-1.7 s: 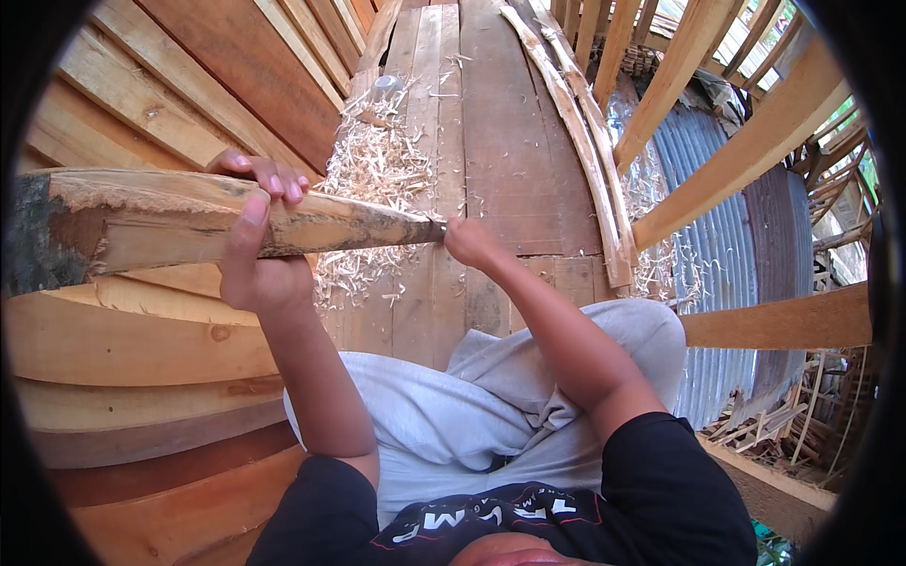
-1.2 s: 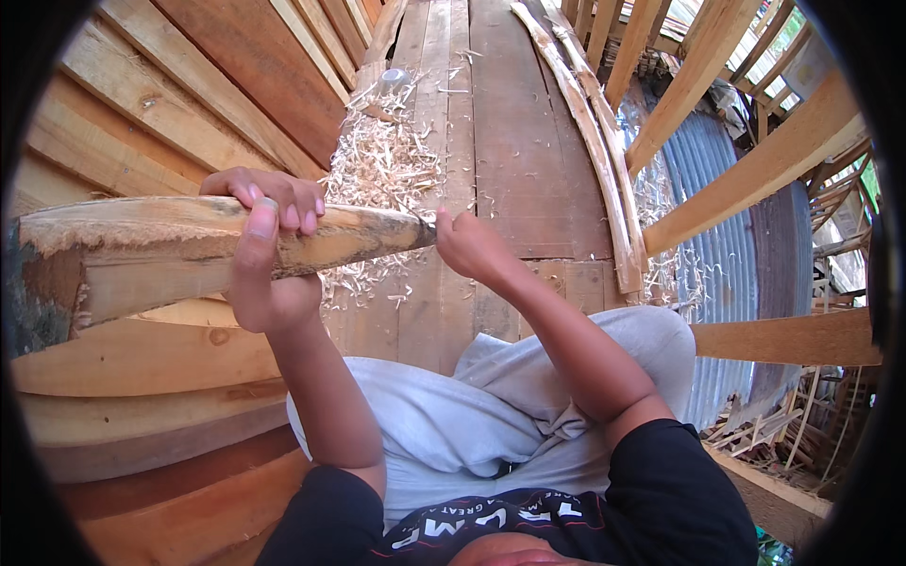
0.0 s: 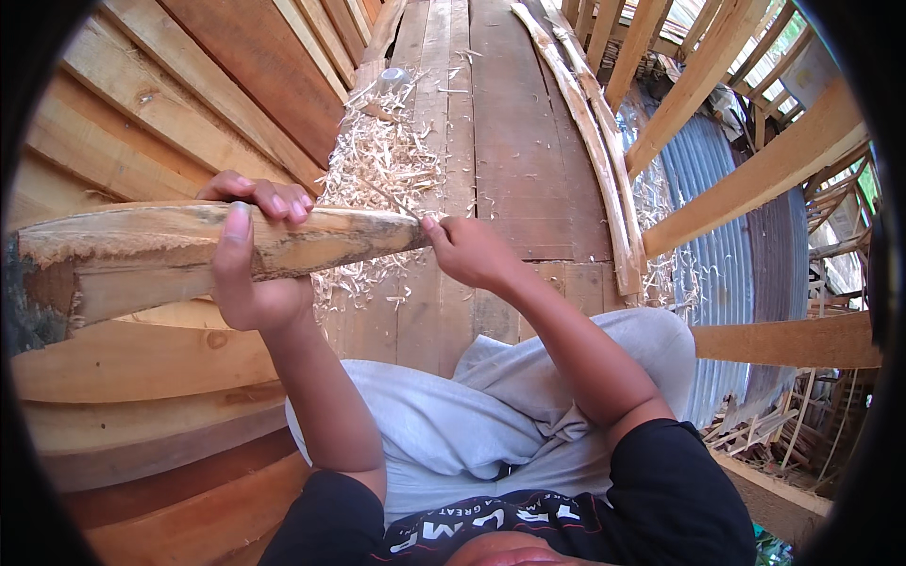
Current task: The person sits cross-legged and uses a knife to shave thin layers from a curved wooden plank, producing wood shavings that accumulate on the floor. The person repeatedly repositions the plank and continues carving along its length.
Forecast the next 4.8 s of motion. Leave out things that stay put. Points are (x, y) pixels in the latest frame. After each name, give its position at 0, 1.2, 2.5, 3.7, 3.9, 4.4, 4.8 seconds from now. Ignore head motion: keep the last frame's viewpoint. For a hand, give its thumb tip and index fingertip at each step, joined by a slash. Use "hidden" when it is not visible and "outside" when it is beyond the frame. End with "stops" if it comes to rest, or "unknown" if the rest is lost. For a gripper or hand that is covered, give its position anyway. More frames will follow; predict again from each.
carving knife: (413, 215) (462, 216) (453, 219) (462, 219) (463, 222) (445, 214) (447, 219)
left hand: (224, 225)/(243, 178) (251, 243)/(266, 176) (232, 250)/(252, 181) stops
right hand: (430, 220)/(447, 245) (472, 213)/(479, 234) (453, 221)/(473, 240) (471, 233)/(471, 241) (469, 239)/(468, 243) (450, 220)/(457, 244) (450, 218)/(460, 243)

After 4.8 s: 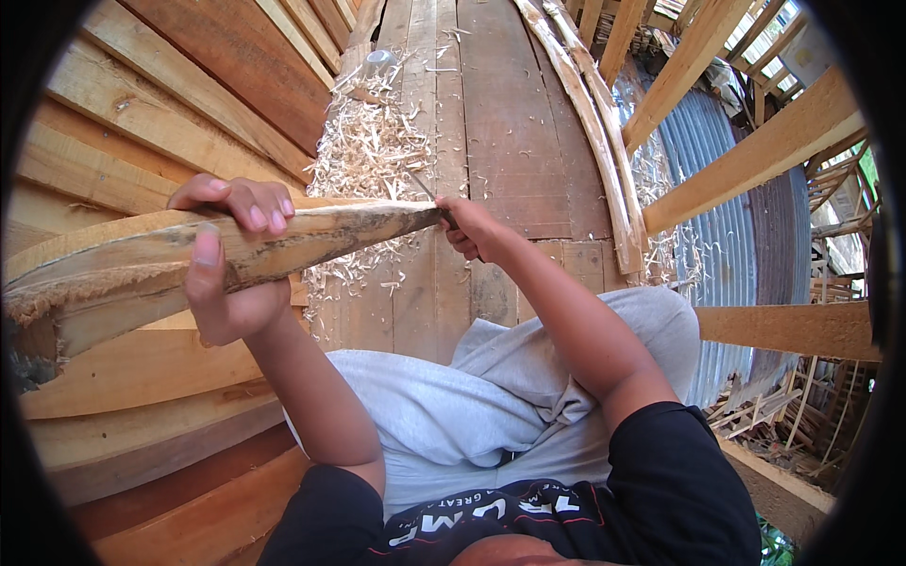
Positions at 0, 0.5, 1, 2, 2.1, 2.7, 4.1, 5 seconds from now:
curved wooden plank with bark: (173, 260) (170, 262) (171, 265) (156, 222) (155, 222) (163, 205) (176, 237) (165, 252)
carving knife: (436, 201) (498, 177) (424, 167) (454, 205) (457, 205) (455, 209) (428, 194) (429, 198)
left hand: (198, 256)/(215, 181) (197, 257)/(214, 184) (204, 253)/(220, 181) (241, 192)/(251, 155) (242, 191)/(252, 154) (255, 179)/(257, 143) (248, 217)/(251, 173) (247, 223)/(249, 186)
right hand: (439, 199)/(450, 225) (502, 161)/(493, 180) (437, 184)/(445, 186) (453, 217)/(466, 215) (456, 217)/(468, 216) (453, 220)/(466, 214) (457, 198)/(461, 216) (448, 201)/(456, 217)

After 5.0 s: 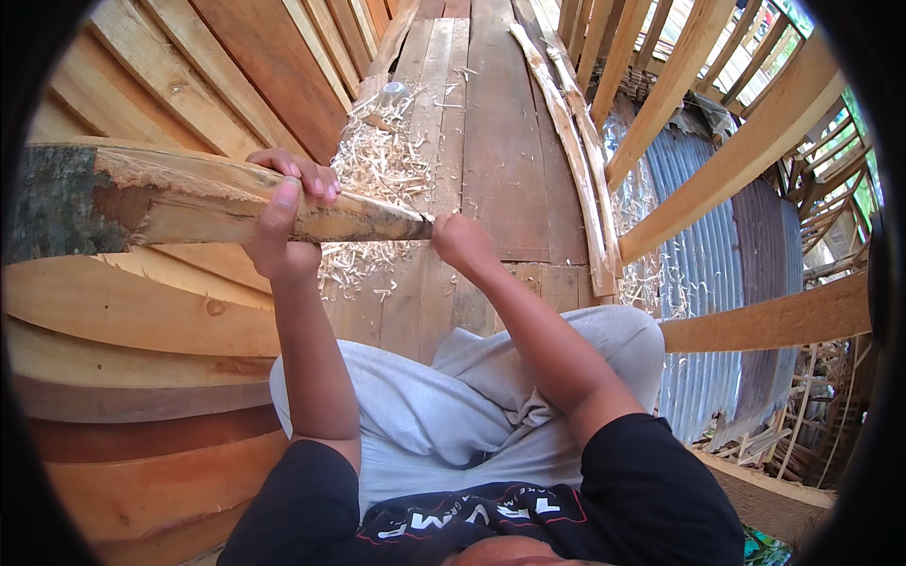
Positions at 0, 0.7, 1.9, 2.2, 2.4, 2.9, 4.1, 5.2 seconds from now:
curved wooden plank with bark: (217, 200) (216, 198) (217, 205) (224, 207) (215, 215) (227, 207) (212, 218) (209, 221)
carving knife: (423, 216) (432, 216) (430, 219) (435, 223) (401, 217) (435, 217) (435, 217) (427, 205)
left hand: (285, 191)/(289, 167) (287, 191)/(288, 169) (274, 195)/(282, 172) (278, 193)/(284, 169) (260, 204)/(269, 178) (266, 199)/(273, 171) (263, 210)/(268, 187) (248, 221)/(256, 197)
right hand: (440, 219)/(446, 236) (450, 218)/(450, 239) (446, 216)/(449, 233) (451, 214)/(457, 236) (423, 207)/(428, 234) (452, 209)/(455, 233) (447, 205)/(461, 226) (431, 213)/(452, 240)

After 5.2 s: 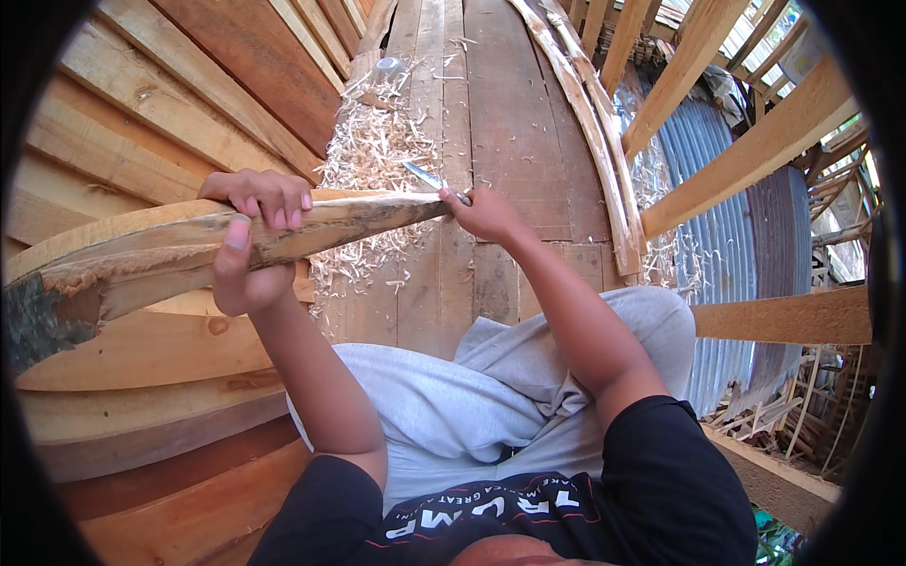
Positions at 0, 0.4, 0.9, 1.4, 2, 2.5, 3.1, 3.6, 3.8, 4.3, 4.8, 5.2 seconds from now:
curved wooden plank with bark: (191, 246) (197, 245) (196, 245) (199, 250) (213, 254) (214, 256) (211, 263) (217, 252) (198, 258) (173, 202) (145, 143) (183, 85)
carving knife: (440, 185) (455, 206) (501, 175) (440, 161) (440, 186) (453, 196) (494, 175) (478, 135) (454, 148) (435, 166) (443, 193) (454, 202)
left hand: (237, 239)/(244, 207) (244, 239)/(248, 207) (244, 238)/(250, 205) (255, 241)/(257, 207) (274, 252)/(274, 214) (275, 256)/(279, 217) (274, 264)/(274, 236) (287, 237)/(288, 210) (264, 237)/(263, 211) (244, 175)/(242, 156) (228, 128)/(223, 124) (266, 85)/(267, 89)
right hand: (445, 194)/(469, 221) (450, 190)/(477, 217) (507, 151)/(500, 185) (457, 179)/(459, 185) (452, 193)/(464, 219) (456, 195)/(466, 217) (486, 150)/(496, 180) (477, 153)/(481, 161) (459, 171)/(462, 175) (447, 180)/(450, 187) (448, 207)/(459, 197) (464, 216)/(472, 207)

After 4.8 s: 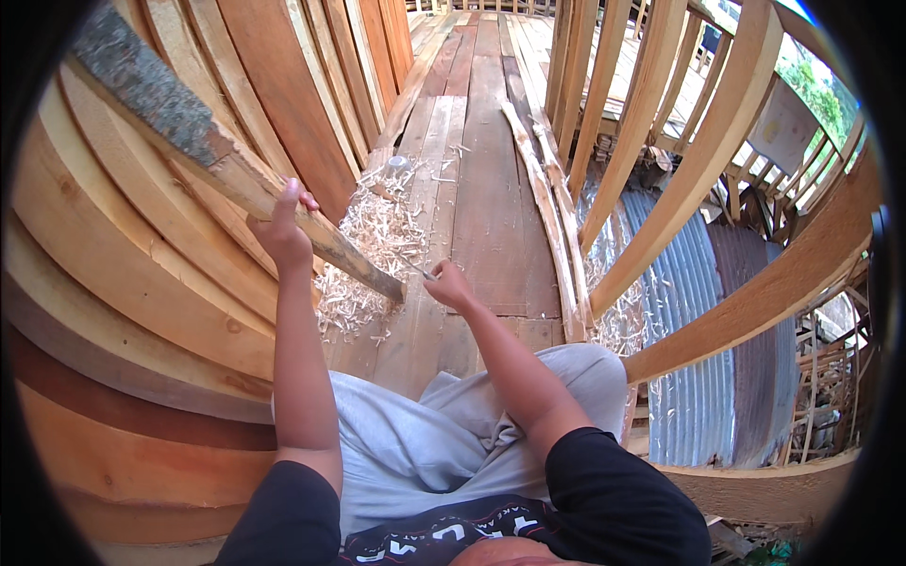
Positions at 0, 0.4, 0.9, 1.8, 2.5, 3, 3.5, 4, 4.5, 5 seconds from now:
curved wooden plank with bark: (238, 170) (271, 145) (272, 149) (290, 146) (298, 162) (311, 155) (284, 168) (260, 183) (246, 199) (273, 233)
carving knife: (423, 272) (432, 281) (441, 289) (392, 182) (365, 158) (388, 158) (477, 188) (470, 219) (425, 251) (424, 273)
left hand: (292, 182)/(288, 178) (320, 164)/(319, 166) (318, 165)/(315, 166) (286, 187)/(319, 171) (289, 204)/(323, 186) (298, 206)/(338, 197) (270, 208)/(322, 180) (247, 222)/(307, 189) (218, 237)/(288, 184) (200, 258)/(281, 195)
right hand: (426, 283)/(436, 276) (439, 292)/(446, 287) (450, 302)/(454, 294) (371, 215)/(379, 220) (344, 199)/(352, 210) (357, 179)/(369, 192) (559, 136)/(550, 142) (470, 236)/(470, 242) (437, 263)/(442, 261) (422, 271)/(425, 275)

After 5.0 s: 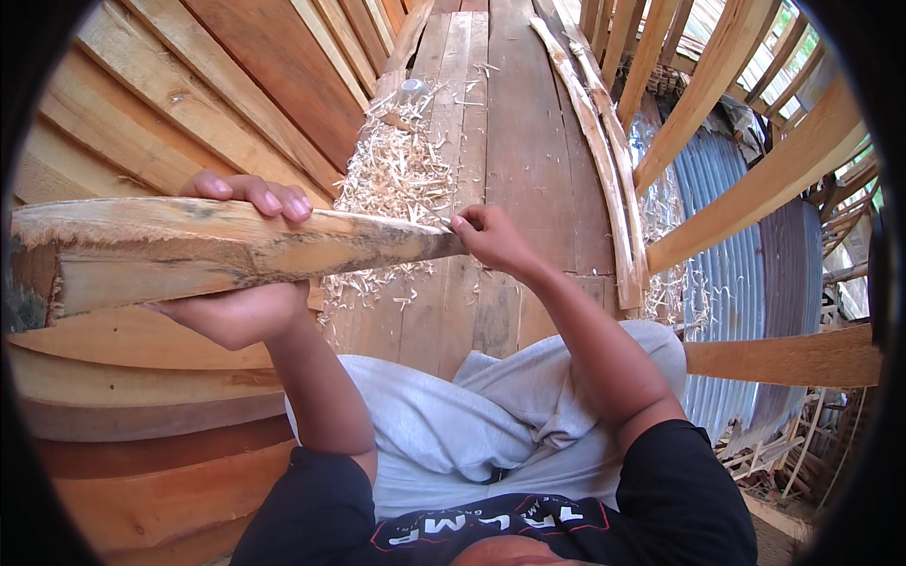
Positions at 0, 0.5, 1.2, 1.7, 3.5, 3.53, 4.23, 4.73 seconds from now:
curved wooden plank with bark: (219, 246) (225, 218) (234, 211) (253, 206) (250, 214) (252, 209) (242, 213) (234, 215)
carving knife: (453, 226) (442, 202) (451, 233) (415, 212) (423, 216) (436, 219) (454, 218) (445, 208)
left hand: (133, 315)/(217, 185) (159, 273)/(247, 173) (168, 280)/(258, 166) (320, 205)/(316, 172) (329, 220)/(312, 185) (335, 217)/(318, 183) (311, 221)/(294, 191) (319, 223)/(305, 193)
right hand: (450, 226)/(453, 227) (461, 224)/(466, 224) (449, 245)/(456, 243) (443, 213)/(447, 238) (445, 206)/(451, 236) (457, 209)/(461, 237) (467, 206)/(483, 230) (464, 197)/(473, 226)

